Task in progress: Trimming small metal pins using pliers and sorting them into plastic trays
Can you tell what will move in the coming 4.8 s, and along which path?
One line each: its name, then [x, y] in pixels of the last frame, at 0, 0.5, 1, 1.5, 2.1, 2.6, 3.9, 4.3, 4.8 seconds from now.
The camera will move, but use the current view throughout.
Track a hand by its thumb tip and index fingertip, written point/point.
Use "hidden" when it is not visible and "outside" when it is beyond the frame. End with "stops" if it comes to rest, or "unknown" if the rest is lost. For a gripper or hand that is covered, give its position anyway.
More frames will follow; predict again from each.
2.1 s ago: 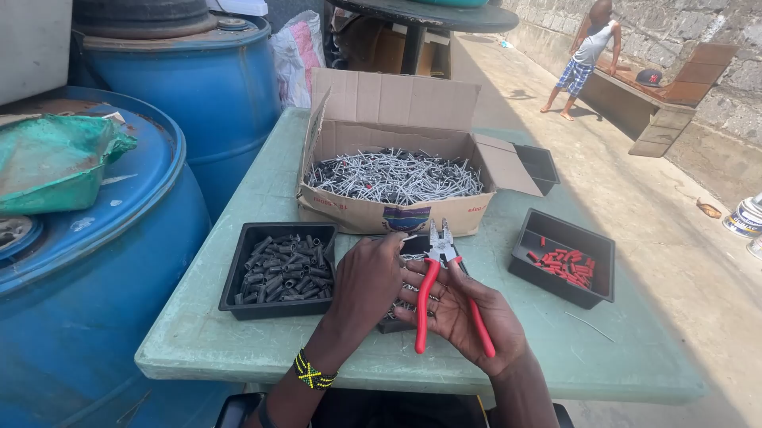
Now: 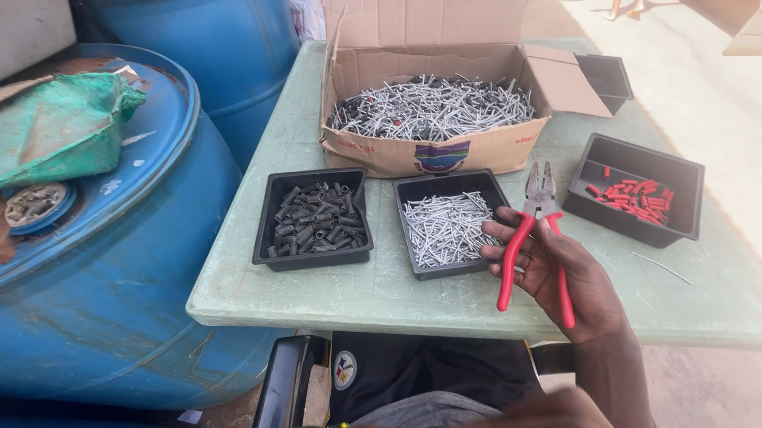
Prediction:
red-handled pliers: [539, 226] [537, 227] [536, 225] [524, 216] [491, 213] stops
thin bent metal pin: hidden hidden hidden [459, 79] [483, 176] [482, 181] [474, 175] [465, 169] [465, 169]
left hand: [549, 381]/[569, 293] [388, 69]/[398, 72] [392, 79]/[399, 84] [458, 76]/[449, 39] [462, 177]/[463, 189] [453, 184]/[460, 193] [460, 178]/[459, 173] [451, 171]/[448, 164] [452, 171]/[451, 168]
right hand: [541, 222]/[499, 215] [537, 223]/[496, 213] [538, 220]/[495, 213] [525, 215]/[485, 212] [486, 206]/[453, 216] [487, 215]/[457, 222] [488, 211]/[453, 215] [494, 206]/[457, 209] [495, 206]/[458, 215]

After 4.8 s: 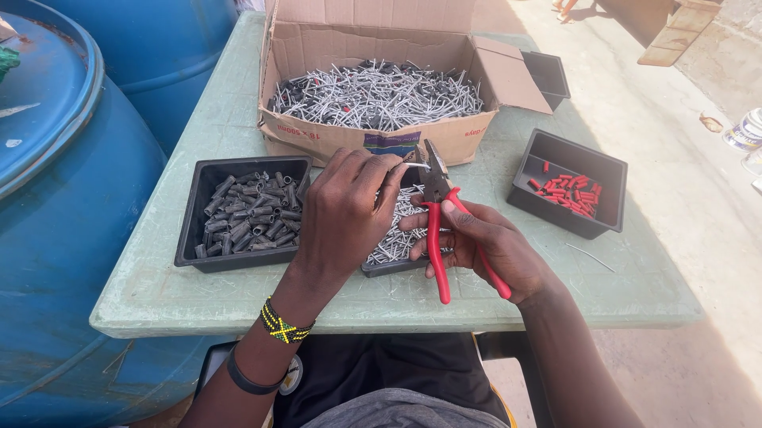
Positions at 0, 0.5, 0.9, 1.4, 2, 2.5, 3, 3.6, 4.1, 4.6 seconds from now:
red-handled pliers: [444, 208] [444, 208] [446, 208] [442, 214] [447, 208] [439, 205] [436, 211] [442, 210] [440, 216] [432, 224]
thin bent metal pin: [416, 164] [418, 165] [421, 167] [422, 173] [415, 170] [428, 166] [428, 169] [437, 165] [433, 171] [426, 174]
left hand: [402, 165]/[401, 163] [404, 163]/[399, 163] [410, 171]/[406, 169] [413, 175]/[412, 169] [537, 311]/[519, 300] [537, 341]/[503, 308] [536, 360]/[493, 320] [532, 330]/[494, 322] [547, 346]/[488, 335] [557, 325]/[498, 335]
right hand: [446, 203]/[408, 212] [446, 206]/[410, 205] [448, 204]/[411, 208] [437, 208]/[405, 219] [448, 196]/[407, 220] [450, 198]/[400, 206] [433, 204]/[420, 217] [432, 203]/[425, 211] [432, 204]/[435, 231] [420, 212]/[427, 235]

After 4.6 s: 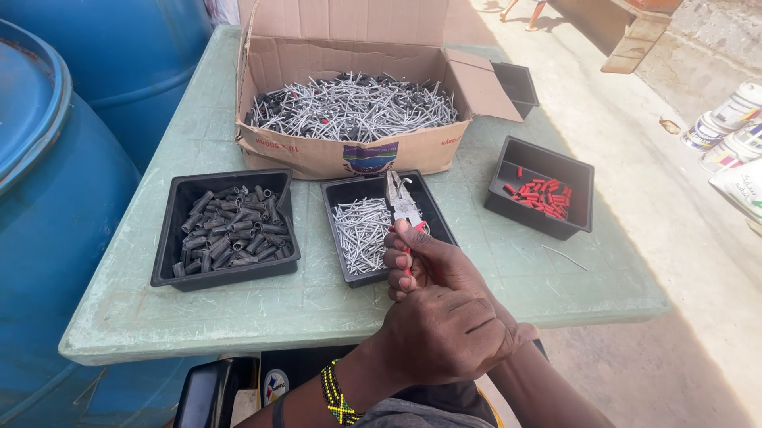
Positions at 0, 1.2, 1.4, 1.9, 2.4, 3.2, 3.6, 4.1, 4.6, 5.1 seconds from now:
red-handled pliers: [411, 234] [425, 232] [416, 229] [413, 231] [414, 235] [412, 233] [423, 231] [433, 227] [466, 216] [468, 214]
thin bent metal pin: [404, 185] [406, 179] [403, 183] [397, 181] [386, 171] [384, 174] [374, 165] [381, 171] [395, 188] hidden
left hand: [533, 327]/[478, 340] [445, 220]/[430, 229] [402, 186]/[406, 158] [386, 187]/[384, 178] [368, 176]/[374, 178] [369, 178]/[374, 177] [362, 172]/[365, 170] [364, 175]/[376, 174] [383, 185]/[390, 186] [385, 152]/[385, 153]
right hand: [399, 223]/[407, 245] [403, 229]/[391, 232] [403, 226]/[382, 230] [410, 221]/[370, 226] [413, 218]/[383, 237] [411, 220]/[385, 234] [411, 224]/[382, 238] [431, 218]/[384, 221] [462, 204]/[416, 205] [465, 201]/[419, 204]

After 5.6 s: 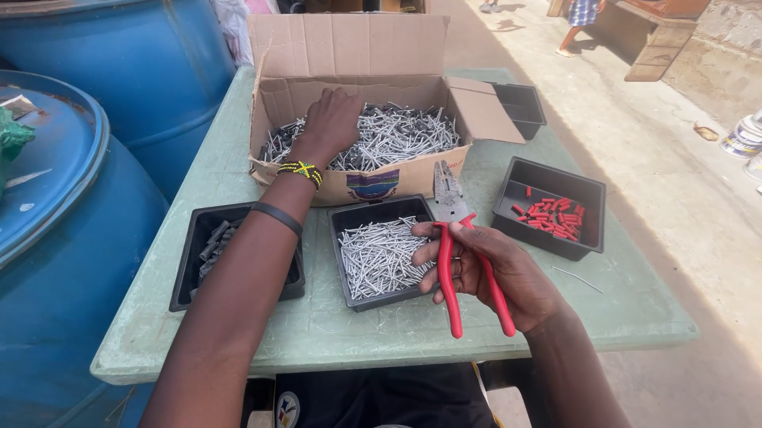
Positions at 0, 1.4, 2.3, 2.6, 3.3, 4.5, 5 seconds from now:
red-handled pliers: [458, 233] [427, 261] [422, 271] [421, 271] [416, 253] [418, 245] [420, 245]
thin bent metal pin: hidden [394, 192] [394, 203] [394, 207] [398, 216] [403, 199] [403, 207]
left hand: [350, 120]/[350, 120] [355, 205]/[361, 205] [359, 221]/[377, 219] [358, 219]/[377, 215] [362, 202]/[377, 206] [385, 209]/[380, 208] [386, 207]/[380, 205]
right hand: [453, 224]/[413, 231] [418, 254]/[387, 259] [405, 267]/[384, 272] [407, 265]/[388, 274] [398, 246]/[385, 264] [405, 234]/[389, 251] [403, 238]/[395, 257]

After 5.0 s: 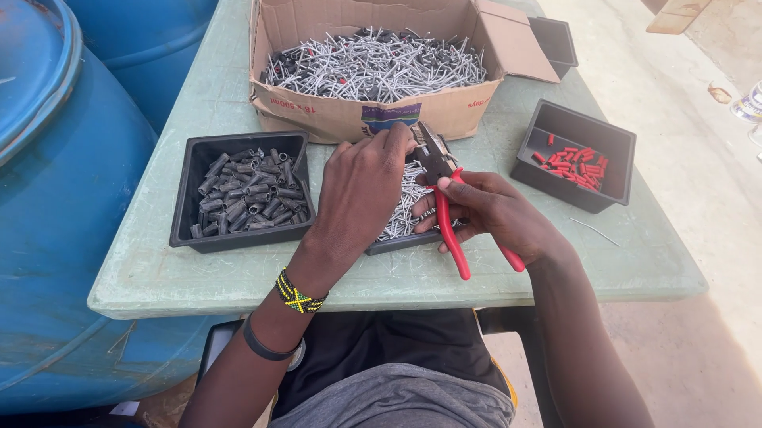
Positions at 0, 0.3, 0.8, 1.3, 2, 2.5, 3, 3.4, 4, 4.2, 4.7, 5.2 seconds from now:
thin bent metal pin: [431, 145] [430, 144] [436, 140] [426, 139] [432, 144] [447, 131] [441, 122] [446, 124] [468, 129] [457, 135] [457, 138] [451, 141]
left hand: [412, 144]/[404, 143] [418, 143]/[406, 140] [439, 142]/[428, 105] [392, 104]/[422, 91] [426, 140]/[429, 135] [541, 292]/[532, 270] [537, 288]/[512, 273] [539, 301]/[505, 273] [559, 344]/[508, 296] [554, 347]/[500, 296] [558, 336]/[500, 297] [566, 338]/[503, 292]
right hand: [435, 178]/[419, 200] [431, 181]/[423, 208] [451, 167]/[445, 214] [445, 169]/[439, 215] [433, 183]/[431, 216] [450, 163]/[416, 167] [458, 160]/[402, 169] [436, 180]/[404, 171] [451, 166]/[439, 188] [440, 171]/[445, 206] [429, 176]/[454, 209] [425, 178]/[451, 212]

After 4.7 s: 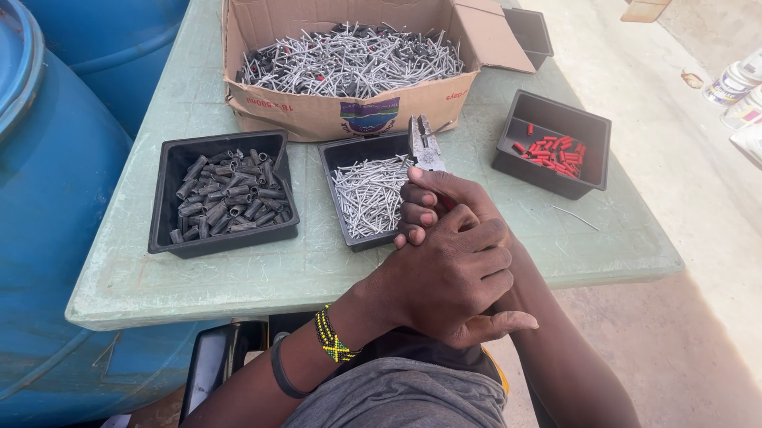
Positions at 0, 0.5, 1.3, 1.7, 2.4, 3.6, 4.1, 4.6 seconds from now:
red-handled pliers: [431, 182] [429, 188] [410, 194] [408, 190] [419, 183] [412, 191] [413, 191] [420, 190]
thin bent metal pin: [435, 131] [429, 134] [405, 140] [406, 133] [410, 119] [398, 140] [395, 144] [392, 134]
left hand: [539, 321]/[483, 286] [547, 323]/[486, 282] [525, 385]/[472, 307] [538, 364]/[471, 312] [541, 304]/[490, 297] [387, 138]/[372, 146] [391, 137]/[372, 147] [381, 118]/[374, 143]
right hand: [409, 170]/[435, 202] [405, 172]/[432, 205] [395, 186]/[414, 218] [401, 178]/[419, 215] [408, 179]/[429, 207] [396, 194]/[375, 211] [405, 185]/[371, 195] [425, 175]/[367, 190]

